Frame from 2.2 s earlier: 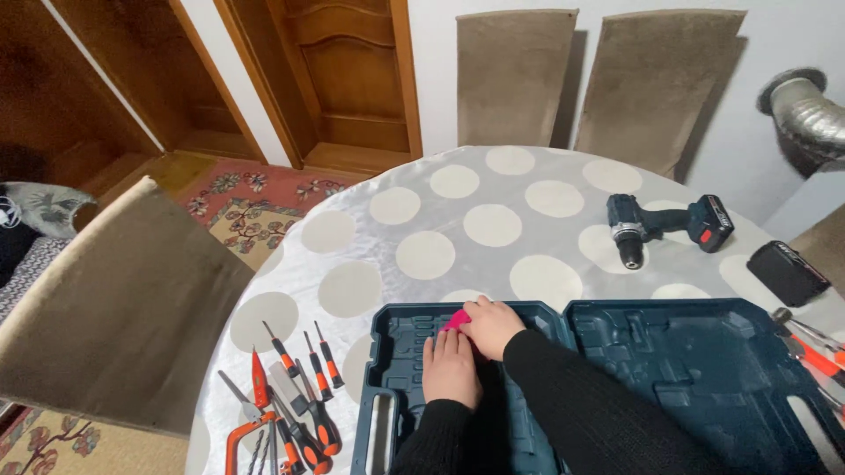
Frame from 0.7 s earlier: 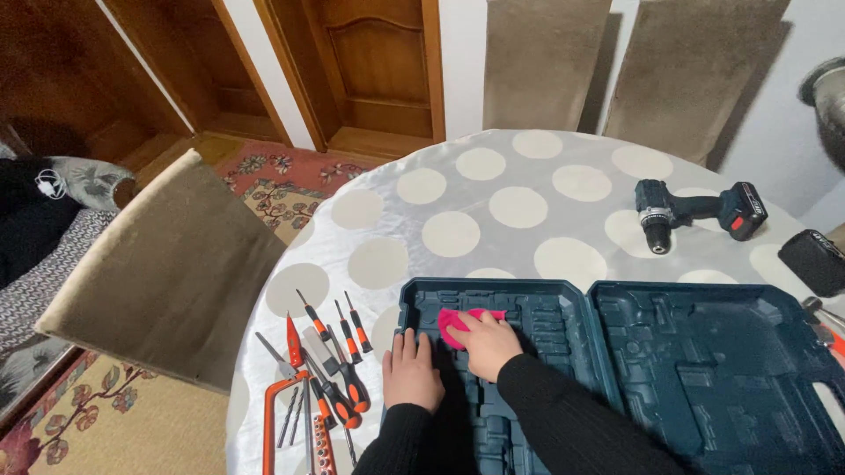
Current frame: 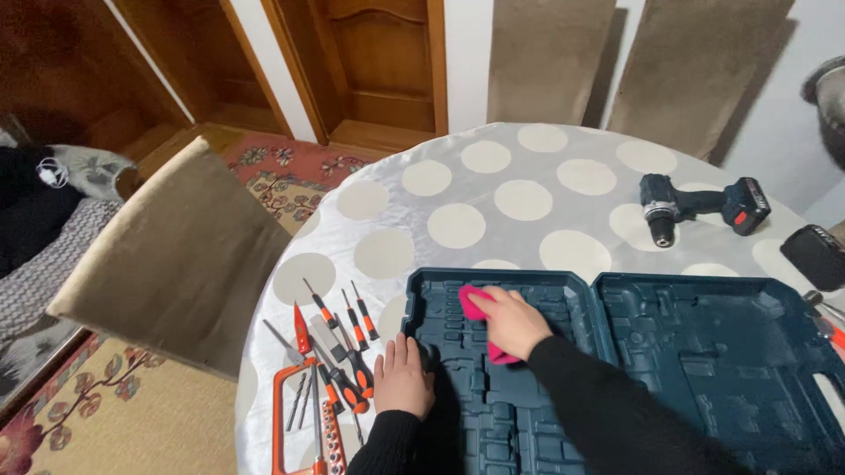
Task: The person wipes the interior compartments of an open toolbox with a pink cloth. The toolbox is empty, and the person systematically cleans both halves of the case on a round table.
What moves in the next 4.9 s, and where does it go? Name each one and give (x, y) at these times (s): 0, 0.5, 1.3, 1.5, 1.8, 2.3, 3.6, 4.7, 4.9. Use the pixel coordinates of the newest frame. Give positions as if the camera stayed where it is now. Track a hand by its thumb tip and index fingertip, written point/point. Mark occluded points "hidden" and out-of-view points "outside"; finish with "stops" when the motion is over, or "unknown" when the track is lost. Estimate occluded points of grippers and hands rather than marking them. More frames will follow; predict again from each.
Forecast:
pink cloth: (481, 314) (458, 347) (454, 396) (467, 398) (508, 407) (545, 375) (481, 438) outside outside
left hand: (430, 374)/(409, 339) (423, 384)/(406, 349) (463, 434)/(455, 392) (485, 433)/(475, 399) (511, 430)/(505, 401) (536, 439)/(531, 395) outside/(480, 439) outside/(496, 441) outside/(495, 439)
right hand: (500, 320)/(469, 294) (443, 376)/(442, 359) (463, 441)/(461, 417) (485, 441)/(481, 423) (519, 435)/(507, 417) (538, 405)/(536, 394) outside outside outside

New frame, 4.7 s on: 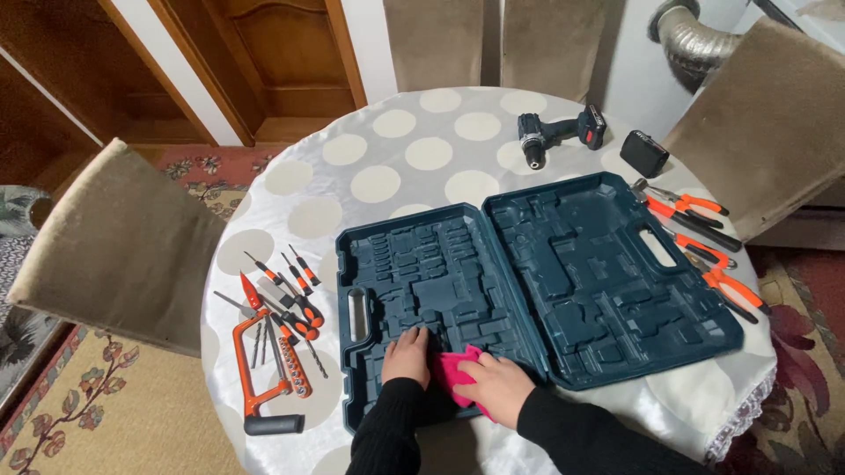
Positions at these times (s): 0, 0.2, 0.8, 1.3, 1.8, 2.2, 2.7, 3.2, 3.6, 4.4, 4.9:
pink cloth: (459, 372) (480, 366) (482, 293) (478, 320) (456, 301) (473, 256) (461, 220) (492, 286) (504, 314) (494, 345) (464, 255)
left hand: (417, 360)/(424, 328) (422, 361)/(423, 328) (466, 351)/(452, 316) (466, 341)/(453, 315) (456, 328)/(441, 301) (480, 304)/(466, 278) (480, 297)/(465, 269) (476, 296)/(470, 272) (476, 291)/(456, 272) (464, 308)/(449, 290) (447, 305)/(432, 281)
right hand: (476, 393)/(462, 392) (503, 385)/(488, 384) (499, 314)/(480, 297) (489, 343)/(478, 338) (477, 323)/(461, 310) (488, 264)/(474, 250) (462, 233)/(466, 229) (481, 274)/(484, 271) (496, 310)/(496, 299) (487, 339)/(492, 336) (471, 254)/(463, 248)

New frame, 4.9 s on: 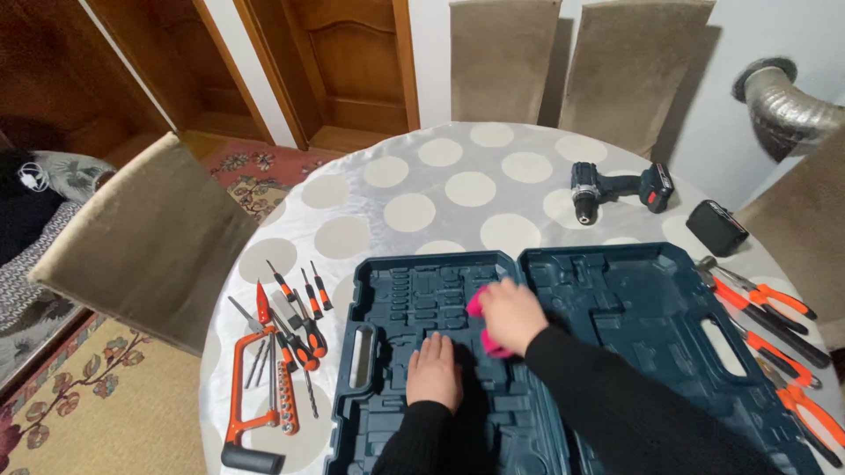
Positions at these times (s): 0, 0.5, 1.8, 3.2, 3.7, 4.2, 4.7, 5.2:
pink cloth: (483, 319) (494, 307) (498, 436) (383, 386) (344, 415) (353, 452) outside outside
left hand: (457, 369)/(446, 337) (448, 383)/(443, 353) (444, 376)/(444, 360) (341, 392)/(340, 363) (338, 394)/(341, 365) (350, 422)/(342, 391) (333, 428)/(331, 393) (344, 416)/(341, 385)
right hand: (492, 320)/(485, 311) (491, 292)/(497, 294) (499, 450)/(501, 440) (387, 393)/(388, 389) (343, 422)/(343, 406) outside/(329, 472) outside outside/(474, 458)

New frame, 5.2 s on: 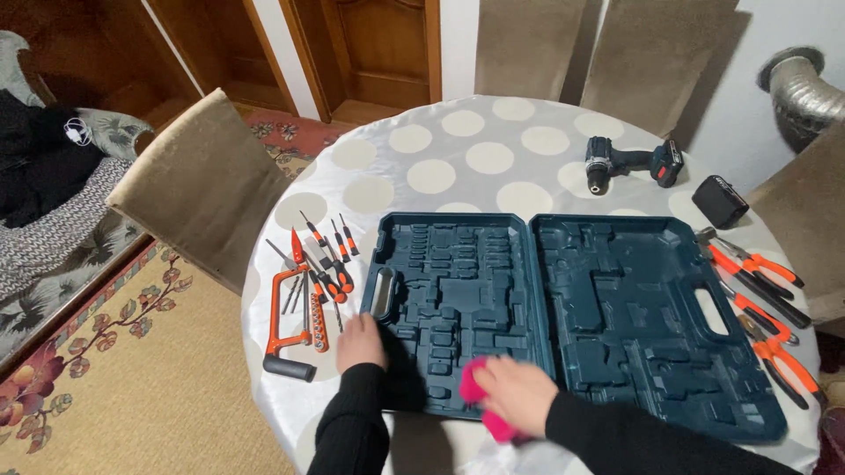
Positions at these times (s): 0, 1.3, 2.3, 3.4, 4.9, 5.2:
pink cloth: (481, 392) (524, 285) (572, 313) (636, 332) (612, 313) (599, 306)
left hand: (368, 341)/(366, 316) (537, 335)/(530, 291) (555, 343)/(555, 309) (579, 366)/(587, 329) (582, 357)/(586, 323) (565, 346)/(566, 309)
right hand: (481, 398)/(479, 378) (544, 307)/(523, 287) (599, 340)/(572, 312) (672, 349)/(642, 339) (621, 345)/(604, 328) (611, 295)/(582, 287)

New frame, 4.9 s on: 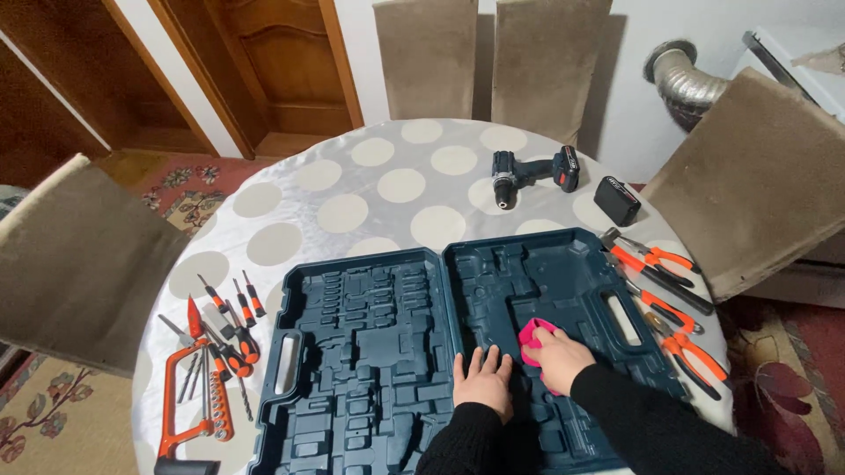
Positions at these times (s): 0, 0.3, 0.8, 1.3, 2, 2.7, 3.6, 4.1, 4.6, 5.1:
pink cloth: (533, 339) (513, 341) (443, 333) (496, 449) (503, 418) (531, 472) (656, 466) (633, 340) (679, 408) (637, 407)
left hand: (506, 397)/(507, 357) (490, 386)/(486, 346) (435, 384)/(419, 341) (447, 392)/(446, 354) (465, 412)/(467, 373) (469, 412)/(471, 372) (464, 409)/(473, 369) (604, 431)/(586, 374) (628, 451)/(601, 393) (641, 471)/(602, 396)
right hand: (545, 372)/(527, 356) (522, 328)/(496, 322) (449, 349)/(438, 323) (506, 437)/(472, 433) outside/(509, 467) (515, 454)/(500, 471) outside (650, 356)/(620, 329) (718, 446)/(684, 429) (640, 413)/(641, 387)

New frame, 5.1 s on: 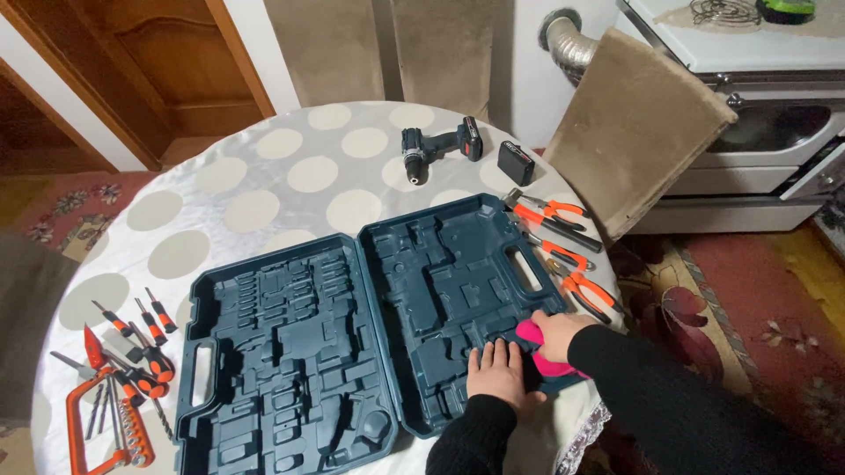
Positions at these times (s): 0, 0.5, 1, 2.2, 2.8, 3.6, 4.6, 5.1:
pink cloth: (540, 344) (571, 369) (528, 373) (372, 359) (321, 298) (166, 344) outside (370, 452)
left hand: (547, 399)/(512, 342) (549, 395)/(512, 340) (532, 391)/(505, 341) (339, 368)/(329, 334) (202, 401)/(174, 366) (175, 397)/(165, 406) (210, 447)/(199, 399) (222, 423)/(206, 391)
right hand: (542, 349)/(543, 327) (559, 359)/(568, 347) (536, 381)/(542, 368) (382, 379)/(362, 356) (324, 313)/(315, 299) (169, 366)/(172, 345) outside (378, 470)/(359, 453)

